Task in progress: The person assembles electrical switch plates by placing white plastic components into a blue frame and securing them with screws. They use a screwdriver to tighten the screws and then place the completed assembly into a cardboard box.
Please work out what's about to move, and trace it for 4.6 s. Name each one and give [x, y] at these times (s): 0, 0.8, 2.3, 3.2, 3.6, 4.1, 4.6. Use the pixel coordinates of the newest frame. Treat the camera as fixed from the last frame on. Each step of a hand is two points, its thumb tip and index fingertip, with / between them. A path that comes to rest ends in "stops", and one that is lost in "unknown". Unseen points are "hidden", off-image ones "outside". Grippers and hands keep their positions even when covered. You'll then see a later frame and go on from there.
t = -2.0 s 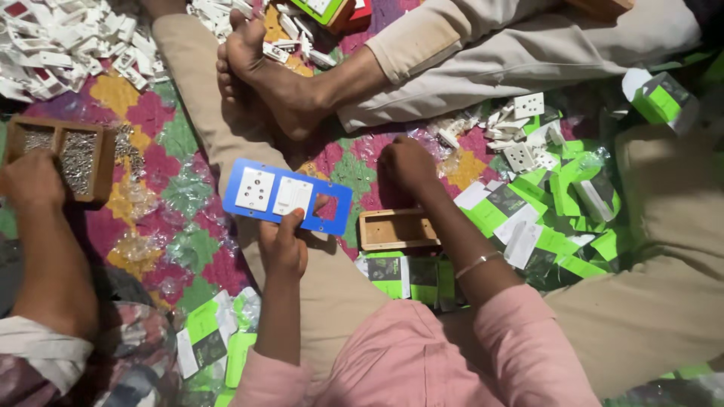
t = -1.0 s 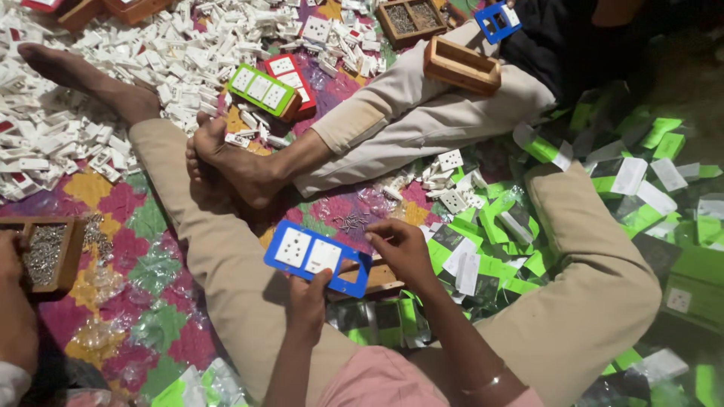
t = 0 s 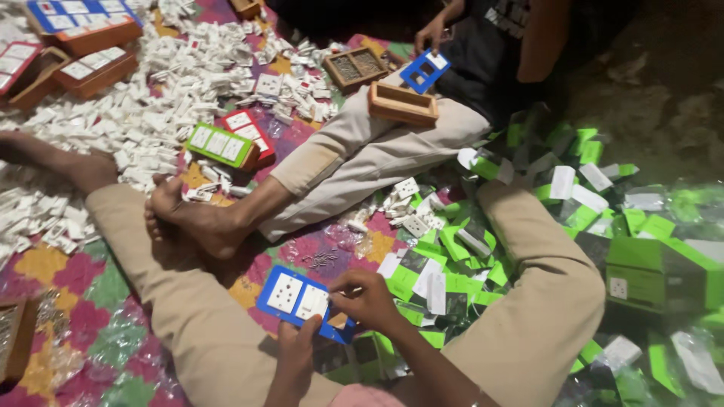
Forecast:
blue switch plate with white socket and switches: [309, 303] [297, 291] [316, 316] [326, 299] [270, 289] [260, 293] [267, 290]
left hand: [317, 318]/[313, 306] [319, 312]/[319, 296] [337, 342]/[342, 312] [331, 313]/[338, 299] [278, 302]/[263, 284] [272, 301]/[265, 288] [273, 302]/[275, 285]
right hand: [333, 296]/[331, 289] [340, 287]/[335, 279] [352, 311]/[352, 289] [346, 293]/[340, 283] [393, 244]/[391, 244] [348, 247]/[349, 241] [341, 239]/[345, 235]

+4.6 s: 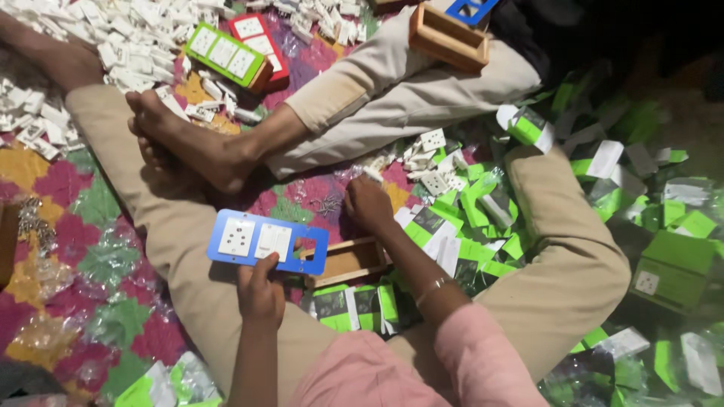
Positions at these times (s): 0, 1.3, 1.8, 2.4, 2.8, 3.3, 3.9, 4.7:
blue switch plate with white socket and switches: [268, 242] [317, 259] [311, 258] [317, 251] [317, 254] [301, 269] [306, 252] [308, 250]
left hand: [274, 255]/[276, 237] [326, 290]/[340, 268] [324, 289]/[339, 269] [327, 279]/[337, 263] [328, 279]/[340, 266] [308, 296]/[318, 284] [303, 268]/[303, 259] [308, 267]/[315, 254]
right hand: [348, 194]/[353, 191] [351, 307]/[349, 293] [348, 309]/[341, 293] [351, 302]/[349, 289] [342, 292]/[343, 282] [330, 306]/[357, 232] [321, 283]/[320, 247] [324, 276]/[324, 248]

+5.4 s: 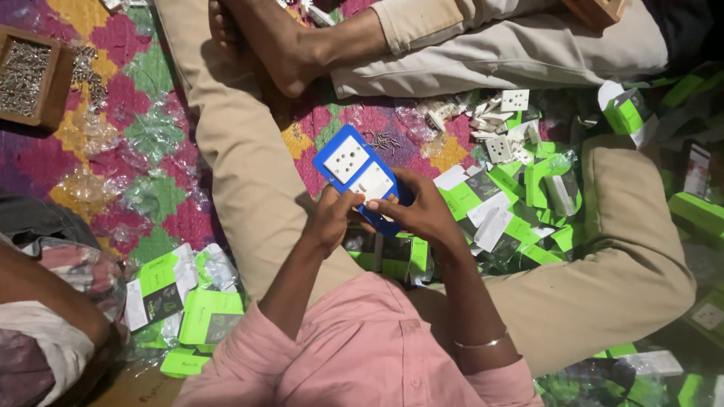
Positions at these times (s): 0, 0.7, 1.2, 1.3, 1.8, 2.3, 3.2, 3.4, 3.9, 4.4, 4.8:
blue switch plate with white socket and switches: [362, 177] [367, 184] [366, 184] [367, 184] [362, 181] [364, 182] [369, 187] [362, 186] [366, 183] [399, 221] [396, 219]
left hand: [361, 192]/[374, 183] [363, 196]/[374, 189] [362, 197]/[375, 193] [363, 197]/[374, 192] [364, 198]/[376, 192] [360, 193]/[372, 189] [361, 198]/[371, 191] [359, 198]/[372, 193] [363, 193]/[374, 185] [385, 240]/[401, 220] [378, 246]/[401, 229]
right hand: [372, 207]/[374, 180] [374, 207]/[375, 186] [372, 211]/[375, 190] [373, 210]/[375, 188] [370, 207]/[376, 181] [371, 209]/[375, 183] [372, 213]/[376, 190] [370, 214]/[377, 192] [397, 191]/[390, 176] [430, 197]/[419, 194] [436, 176]/[423, 185]

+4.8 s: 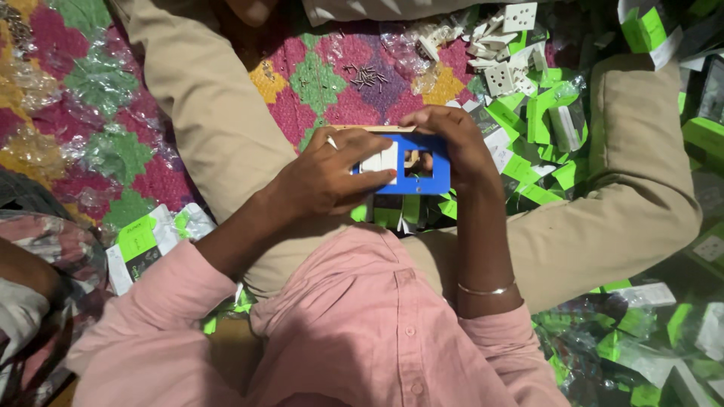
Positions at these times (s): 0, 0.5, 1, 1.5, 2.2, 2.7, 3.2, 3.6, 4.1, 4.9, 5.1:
blue switch plate with white socket and switches: [385, 163] [253, 64] [147, 48] [227, 50] [377, 118] stops
left hand: [365, 194]/[389, 173] [261, 96]/[239, 84] [162, 82]/[138, 62] [218, 76]/[218, 56] [362, 127]/[362, 117] stops
right hand: [428, 111]/[414, 122] [351, 78]/[351, 78] [285, 60]/[284, 55] [307, 74]/[313, 69] [392, 125]/[393, 113] [391, 124]/[396, 111] [393, 120]/[392, 112] [386, 122]/[387, 109] [387, 120]/[393, 114] stops

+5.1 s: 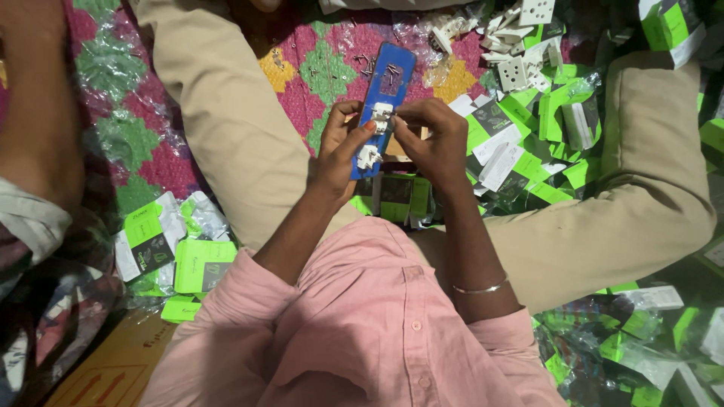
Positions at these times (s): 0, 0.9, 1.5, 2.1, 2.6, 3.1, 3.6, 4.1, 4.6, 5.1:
blue switch plate with white socket and switches: [382, 112] [380, 99] [375, 98] [368, 98] [373, 100] [375, 100] [378, 101] [384, 104] [384, 105] [378, 102]
left hand: [370, 126]/[366, 107] [346, 97]/[370, 89] [343, 95]/[359, 89] [333, 98]/[354, 90] [343, 102]/[357, 91] [349, 106]/[358, 93] [352, 108]/[362, 96] [363, 113]/[366, 98] [362, 113]/[366, 98] [356, 108]/[362, 94]
right hand: [394, 121]/[398, 111] [399, 103]/[403, 93] [395, 107]/[397, 96] [389, 111]/[390, 95] [390, 106]/[398, 97] [394, 108]/[402, 95] [395, 108]/[399, 100] [398, 105]/[405, 107] [400, 112]/[404, 106] [400, 112]/[398, 103]

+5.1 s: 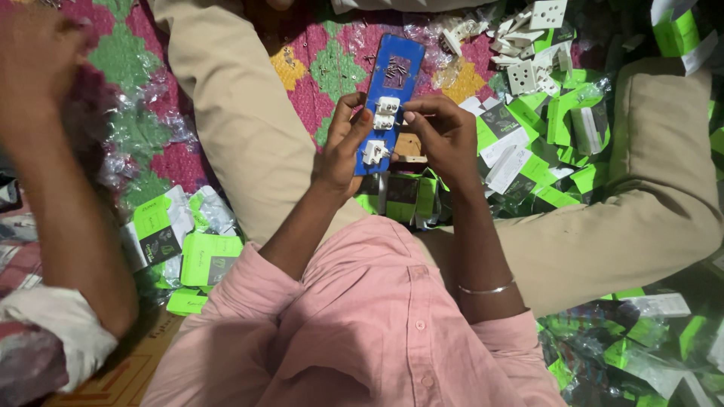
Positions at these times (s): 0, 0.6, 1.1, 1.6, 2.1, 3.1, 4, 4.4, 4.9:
left hand: [366, 111]/[373, 98] [368, 113]/[375, 99] [365, 112]/[374, 100] [371, 115]/[375, 102] [371, 114]/[373, 101] [382, 119]/[380, 103] stops

